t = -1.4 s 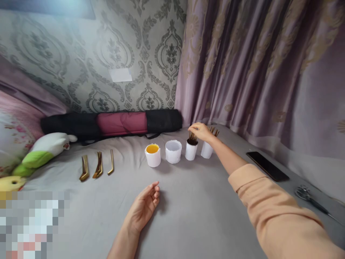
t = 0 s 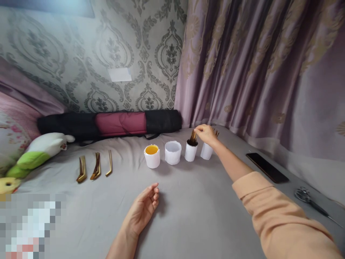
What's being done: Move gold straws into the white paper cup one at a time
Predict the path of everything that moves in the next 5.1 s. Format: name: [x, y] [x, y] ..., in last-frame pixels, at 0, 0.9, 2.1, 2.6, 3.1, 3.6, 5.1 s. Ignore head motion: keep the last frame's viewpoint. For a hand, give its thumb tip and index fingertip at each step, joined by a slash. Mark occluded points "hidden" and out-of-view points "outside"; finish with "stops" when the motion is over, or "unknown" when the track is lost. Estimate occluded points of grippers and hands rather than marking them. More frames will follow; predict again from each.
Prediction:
left hand: [154, 188]/[157, 184] [154, 188]/[157, 184] [154, 189]/[157, 185] [155, 189]/[157, 185] [156, 190]/[158, 186] [157, 190]/[158, 186] [108, 173]/[109, 173]
right hand: [196, 129]/[194, 131] [198, 130]/[196, 129] [206, 131]/[203, 130] [190, 155]/[186, 154] [167, 170]/[164, 174] [165, 173]/[163, 177] [164, 174]/[162, 179]

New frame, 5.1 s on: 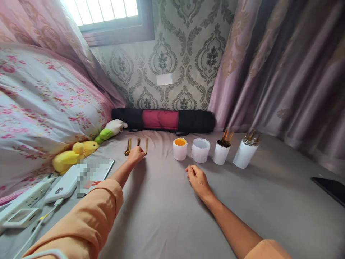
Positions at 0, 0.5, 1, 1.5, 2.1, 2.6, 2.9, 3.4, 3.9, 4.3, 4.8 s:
gold bent metal straw: [147, 147] [147, 147] [147, 147] [147, 147] [147, 147] [148, 147] [148, 146] [148, 146] [152, 151] [158, 155] [168, 162]

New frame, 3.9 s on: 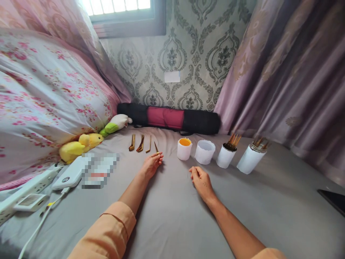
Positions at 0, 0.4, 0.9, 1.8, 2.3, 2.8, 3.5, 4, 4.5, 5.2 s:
gold bent metal straw: [156, 148] [163, 154] [172, 162] [174, 155] [186, 163] [191, 163] [193, 163] [194, 163] [194, 164] [196, 164]
left hand: [162, 156]/[162, 153] [170, 162]/[170, 160] [180, 172]/[181, 170] [183, 179]/[183, 173] [184, 182]/[190, 177] [182, 181]/[187, 182] [181, 180]/[186, 180] [181, 179]/[185, 179] [180, 177]/[182, 175] [183, 173]/[187, 177]
right hand: [193, 168]/[189, 172] [194, 167]/[190, 172] [194, 168]/[189, 172] [192, 167]/[188, 171] [196, 162]/[188, 167] [195, 161]/[188, 165] [193, 163]/[189, 166] [193, 163]/[189, 166] [195, 162]/[191, 165] [196, 163]/[192, 166]

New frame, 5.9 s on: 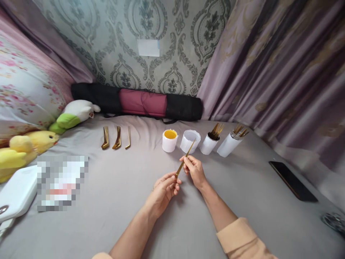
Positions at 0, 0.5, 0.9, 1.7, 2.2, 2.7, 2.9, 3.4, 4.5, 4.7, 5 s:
gold bent metal straw: [184, 160] [187, 160] [188, 161] [188, 162] [189, 164] [206, 158] [224, 147] [242, 129] [225, 128] [222, 130] [221, 130]
right hand: [186, 158]/[182, 162] [189, 157]/[185, 158] [196, 150]/[191, 152] [204, 143]/[199, 145] [206, 145]/[202, 148] [228, 140]/[224, 144] [250, 132]/[245, 136] [276, 112]/[269, 118] [237, 117]/[232, 120] [233, 119]/[228, 121] [228, 120]/[224, 122]

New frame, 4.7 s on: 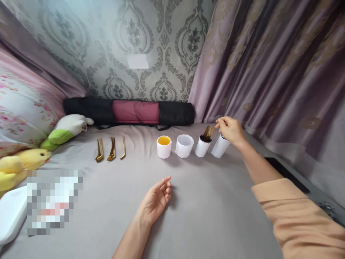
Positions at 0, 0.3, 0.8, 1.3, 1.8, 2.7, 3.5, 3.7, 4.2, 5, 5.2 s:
right hand: [219, 121]/[216, 123] [216, 122]/[213, 124] [213, 125]/[210, 127] [211, 127]/[207, 130] [212, 127]/[211, 127] [214, 127]/[213, 129] [218, 126]/[216, 130] [219, 125]/[217, 128] [223, 123]/[219, 126] [225, 128]/[221, 132] [223, 131]/[219, 137]

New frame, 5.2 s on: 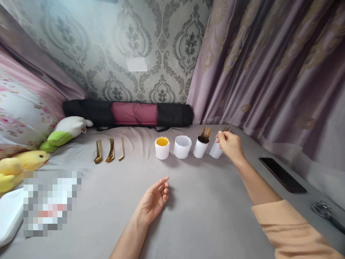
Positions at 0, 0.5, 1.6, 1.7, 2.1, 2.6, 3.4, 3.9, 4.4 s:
left hand: [165, 182]/[168, 178] [165, 182]/[168, 179] [164, 179]/[166, 178] [162, 177]/[164, 177] [153, 171]/[153, 170] [137, 163]/[136, 164] [121, 157]/[123, 157] [122, 155]/[121, 155] [121, 155]/[122, 154]
right hand: [219, 132]/[216, 138] [204, 150]/[202, 158] [176, 165]/[175, 170] stops

